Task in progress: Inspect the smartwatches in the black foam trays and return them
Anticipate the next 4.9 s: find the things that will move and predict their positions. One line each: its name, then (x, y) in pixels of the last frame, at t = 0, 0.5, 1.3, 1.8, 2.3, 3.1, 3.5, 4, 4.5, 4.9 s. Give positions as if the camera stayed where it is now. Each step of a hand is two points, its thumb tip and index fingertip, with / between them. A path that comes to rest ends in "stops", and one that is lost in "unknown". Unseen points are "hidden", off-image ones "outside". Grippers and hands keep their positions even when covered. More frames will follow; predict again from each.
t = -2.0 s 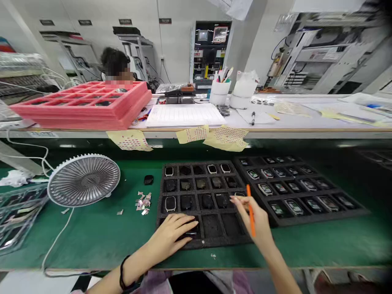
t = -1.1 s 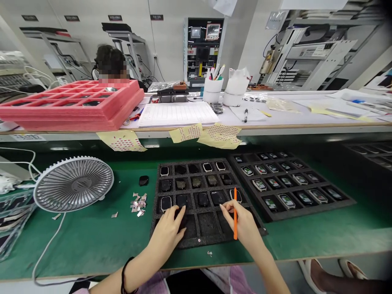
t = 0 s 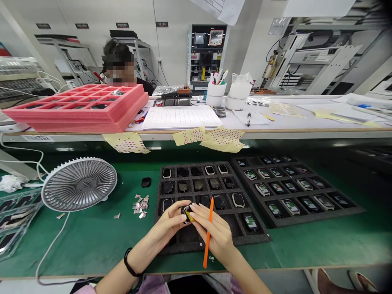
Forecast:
orange plastic pry stick: (209, 232) (209, 234) (208, 233) (205, 234) (223, 232) (256, 218) (269, 219) (219, 197) (245, 165) (252, 164)
black smartwatch with yellow inner part: (187, 213) (189, 211) (188, 215) (189, 214) (191, 217) (189, 231) stops
smartwatch with green lit screen: (250, 221) (250, 221) (250, 221) (250, 221) (250, 221) (248, 220) (257, 217) (208, 199) (192, 178) (189, 177)
left hand: (187, 217)/(189, 204) (190, 220)/(189, 201) (183, 213)/(190, 205) (188, 213)/(192, 208) (190, 218)/(192, 205) (191, 242)/(202, 224) (187, 239)/(199, 225) (217, 211)/(208, 184) (198, 173)/(201, 168) (198, 175)/(199, 169)
right hand: (196, 222)/(190, 213) (203, 226)/(194, 216) (202, 226)/(192, 215) (197, 225)/(192, 215) (208, 221)/(205, 211) (245, 222)/(254, 223) (250, 215)/(264, 223) (207, 196)/(216, 200) (226, 159)/(237, 169) (233, 156)/(243, 167)

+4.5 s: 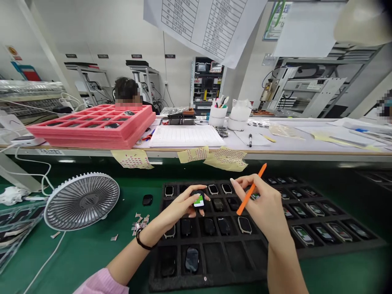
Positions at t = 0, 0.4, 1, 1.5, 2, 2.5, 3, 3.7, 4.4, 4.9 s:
orange plastic pry stick: (252, 189) (259, 187) (261, 188) (256, 189) stops
smartwatch with green lit screen: (198, 199) (195, 198) (194, 198) (193, 197) (193, 196) (194, 198) (193, 198) (192, 197) (188, 197) (191, 193)
left hand: (203, 194)/(206, 188) (204, 196)/(204, 189) (197, 189)/(202, 187) (205, 210)/(202, 185) (202, 202)/(202, 186) (200, 197)/(203, 187) (202, 199)/(201, 187) (197, 191)/(199, 184) (196, 189)/(198, 189) (199, 196)/(199, 182)
right hand: (232, 181)/(243, 192) (239, 178)/(250, 191) (242, 179)/(252, 192) (238, 180)/(248, 192) (237, 180)/(248, 193) (238, 181)/(250, 193) (237, 181)/(248, 193) stops

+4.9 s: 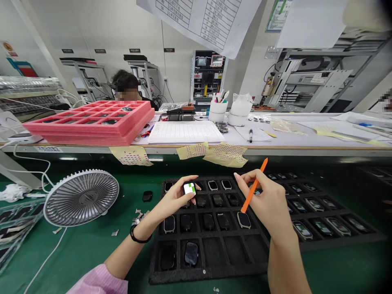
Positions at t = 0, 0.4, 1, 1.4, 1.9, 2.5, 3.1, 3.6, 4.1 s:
orange plastic pry stick: (254, 185) (254, 186) (254, 186) (253, 186) (253, 186) (252, 194) (236, 208) (233, 211) (235, 206)
smartwatch with green lit screen: (189, 189) (185, 192) (188, 190) (189, 187) (188, 186) (181, 186) (182, 195) (184, 197) (187, 196)
left hand: (198, 192)/(198, 178) (194, 183)/(197, 184) (192, 183)/(197, 179) (193, 188)/(195, 173) (190, 183)/(194, 174) (193, 187)/(189, 178) (193, 200)/(188, 191) (197, 202)/(191, 194) (198, 199)/(194, 186)
right hand: (235, 176)/(244, 188) (235, 177)/(245, 189) (235, 177)/(244, 189) (235, 177)/(245, 189) (234, 177)/(244, 189) (233, 180)/(233, 189) (227, 195)/(206, 209) (224, 197)/(202, 209) (222, 190)/(203, 203)

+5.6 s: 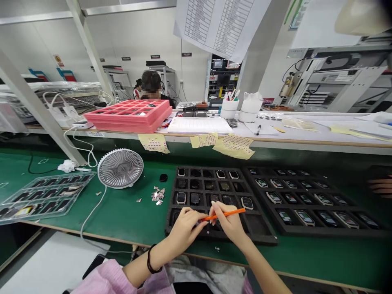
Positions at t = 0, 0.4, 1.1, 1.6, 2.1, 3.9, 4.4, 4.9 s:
orange plastic pry stick: (223, 215) (155, 199) (128, 200) (126, 202) (129, 198) (130, 194) stops
bunch of smartwatch bodies: hidden hidden hidden hidden hidden (198, 166) (209, 170) (222, 173)
left hand: (205, 222)/(209, 217) (146, 213)/(148, 212) (121, 214)/(125, 207) (118, 216)/(125, 213) (128, 214)/(135, 211) (202, 168)/(201, 165) (214, 172)/(213, 169) (229, 174)/(228, 170)
right hand: (212, 203)/(211, 220) (205, 239)/(197, 239) outside outside outside unknown

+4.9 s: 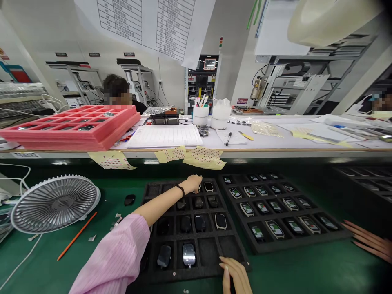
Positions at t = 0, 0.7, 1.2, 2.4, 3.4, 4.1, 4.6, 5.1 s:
bunch of smartwatch bodies: (197, 187) (172, 233) (159, 236) (157, 235) (150, 248) (155, 237) (146, 253) (145, 256)
left hand: (204, 188)/(202, 183) (163, 240)/(179, 222) (126, 231)/(129, 225) (143, 224)/(146, 228) (140, 239)/(140, 238) (123, 237)/(125, 238) (133, 261)/(137, 263) (129, 266)/(135, 270)
right hand: (225, 268)/(217, 266) (168, 236)/(169, 218) (163, 224)/(155, 222) (159, 230)/(159, 217) (151, 239)/(151, 225) (160, 224)/(152, 219) (147, 235)/(137, 248) (146, 238)/(134, 249)

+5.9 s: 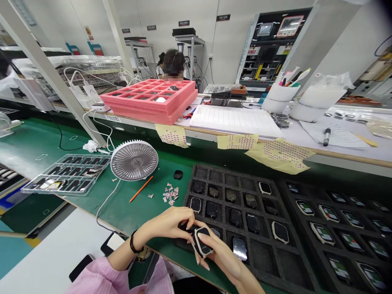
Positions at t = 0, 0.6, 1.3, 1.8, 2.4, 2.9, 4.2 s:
bunch of smartwatch bodies: (201, 240) (209, 227) (210, 222) (211, 220) (214, 221) (214, 223) (214, 218)
left hand: (197, 243)/(188, 232) (175, 198)/(176, 199) (173, 196)/(175, 200) (176, 194)/(176, 197) (204, 210)/(202, 218) (206, 212)/(207, 204) (170, 199)/(173, 199)
right hand: (198, 232)/(189, 221) (210, 216)/(201, 203) (212, 212)/(204, 200) (214, 211)/(205, 198) (215, 214)/(214, 197) (215, 218)/(218, 201) (219, 210)/(212, 198)

